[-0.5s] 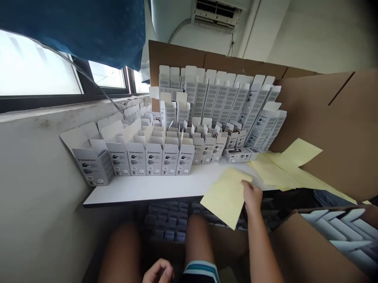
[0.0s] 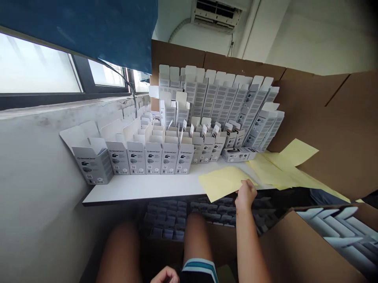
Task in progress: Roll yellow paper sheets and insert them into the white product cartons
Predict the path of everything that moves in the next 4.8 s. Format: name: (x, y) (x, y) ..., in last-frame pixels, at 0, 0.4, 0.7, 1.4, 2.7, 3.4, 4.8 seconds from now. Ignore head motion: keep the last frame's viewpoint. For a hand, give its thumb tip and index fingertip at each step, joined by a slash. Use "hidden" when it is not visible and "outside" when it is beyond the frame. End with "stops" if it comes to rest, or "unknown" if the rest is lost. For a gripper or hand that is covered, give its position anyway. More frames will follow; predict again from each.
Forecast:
white open-top product carton: (185, 157) (185, 157) (185, 157) (186, 156) (163, 245) (156, 228) (140, 220)
right hand: (241, 179)/(240, 176) (229, 195)/(234, 187) (189, 239)/(186, 240) (214, 247)/(213, 258) (186, 282)/(184, 278) (177, 248)/(176, 251) (148, 261)/(143, 267)

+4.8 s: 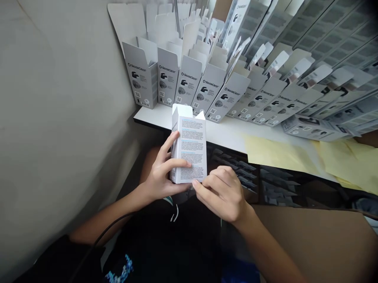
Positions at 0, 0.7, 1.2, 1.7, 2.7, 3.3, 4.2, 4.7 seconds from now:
yellow backing sheet: (281, 155) (281, 155) (281, 155) (281, 155) (284, 154) (243, 194) (215, 193) (201, 196)
white open-top product carton: (190, 149) (192, 153) (202, 159) (221, 177) (256, 114) stops
left hand: (193, 180)/(191, 167) (196, 185)/(193, 171) (194, 191)/(197, 178) (193, 191)/(208, 189) (193, 177)/(201, 173) (222, 187)/(225, 185) (206, 191)/(202, 178) (194, 192)/(200, 190)
right hand: (198, 184)/(193, 186) (195, 184)/(188, 184) (198, 191)/(194, 188) (224, 200)/(218, 164) (249, 158)/(257, 136) (226, 221)/(226, 212) (223, 212)/(219, 221) (208, 200)/(214, 214)

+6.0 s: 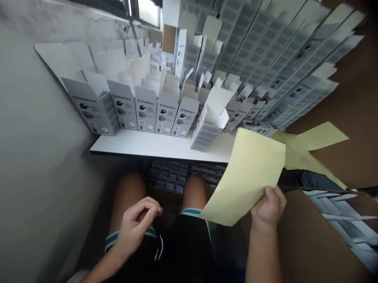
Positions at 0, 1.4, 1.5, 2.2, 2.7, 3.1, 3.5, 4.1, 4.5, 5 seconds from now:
yellow backing sheet: (247, 177) (238, 154) stops
white open-top product carton: (185, 116) (185, 116) (185, 116) (188, 120) (168, 197) (160, 208) (169, 196) (158, 184) (157, 184) (155, 181)
clear round sticker: hidden hidden hidden (198, 213) (198, 224) (190, 227) (182, 230) (165, 237) (157, 237) (157, 231)
left hand: (156, 207)/(159, 217) (191, 207)/(192, 205) (192, 203)/(194, 186) (183, 107)/(184, 107) (145, 174)/(142, 171) (145, 183)/(135, 162) (167, 244)/(176, 215) (161, 229)/(154, 209) (161, 227)/(153, 208) (159, 222)/(150, 204)
right hand: (264, 188)/(262, 186) (198, 202)/(193, 208) (205, 202)/(200, 207) (204, 210)/(197, 214) (200, 219)/(197, 219) (180, 220)/(181, 219) (188, 207)/(190, 208) (176, 232)/(170, 240) (166, 232)/(162, 237) (165, 226)/(158, 232)

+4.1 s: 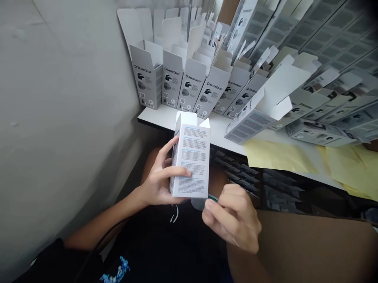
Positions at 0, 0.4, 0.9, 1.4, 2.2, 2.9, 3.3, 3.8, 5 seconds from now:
white open-top product carton: (255, 116) (255, 116) (255, 116) (255, 116) (255, 116) (255, 116) (249, 121) (246, 125) (247, 123)
white open-top product carton: (191, 159) (190, 158) (189, 155) (190, 157) (197, 165) (260, 173) outside (332, 62) (311, 70)
clear round sticker: (198, 203) (190, 200) (189, 196) (191, 198) hidden hidden hidden hidden hidden
left hand: (191, 196)/(190, 178) (191, 195)/(190, 176) (190, 191)/(188, 172) (190, 190)/(190, 175) (194, 198)/(194, 180) (200, 197)/(201, 167) (251, 139)/(243, 99) (249, 135)/(248, 110) (248, 135)/(250, 106)
right hand: (208, 203)/(204, 206) (198, 200)/(195, 201) (196, 195)/(190, 197) (209, 198)/(202, 198) (184, 200)/(193, 181) (263, 205)/(251, 167) (344, 90)/outside (299, 97)/(325, 67) (295, 92)/(295, 84)

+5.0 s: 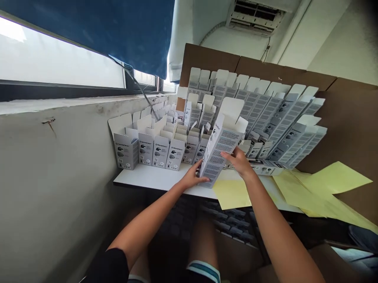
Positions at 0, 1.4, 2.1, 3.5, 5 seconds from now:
yellow backing sheet: (233, 193) (240, 243) outside (163, 280) (164, 272)
left hand: (210, 181)/(205, 158) (202, 216)/(199, 207) outside/(197, 271) (162, 282)/(163, 275) outside/(162, 280)
right hand: (220, 152)/(221, 145) (246, 270)/(242, 264) outside/(206, 280) outside outside

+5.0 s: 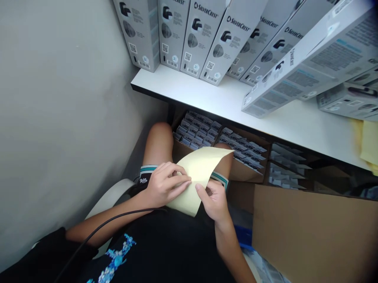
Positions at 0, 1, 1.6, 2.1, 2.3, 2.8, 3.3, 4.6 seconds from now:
yellow backing sheet: (195, 178) (193, 175) (349, 165) (287, 139) (289, 137) (296, 137) stops
white open-top product carton: (227, 43) (227, 43) (227, 43) (227, 43) (227, 43) (227, 43) (227, 43) (199, 143)
left hand: (187, 181)/(191, 180) (184, 174)/(185, 176) (187, 170)/(182, 174) (192, 166)/(188, 171) (197, 161)/(192, 167) (225, 164)/(222, 167) (243, 32)/outside (207, 176)/(197, 116)
right hand: (195, 184)/(190, 190) (199, 186)/(196, 194) outside (316, 131)/(314, 134) (329, 133)/(334, 131) (229, 168)/(221, 171) (238, 171)/(230, 172) (220, 172)/(217, 173)

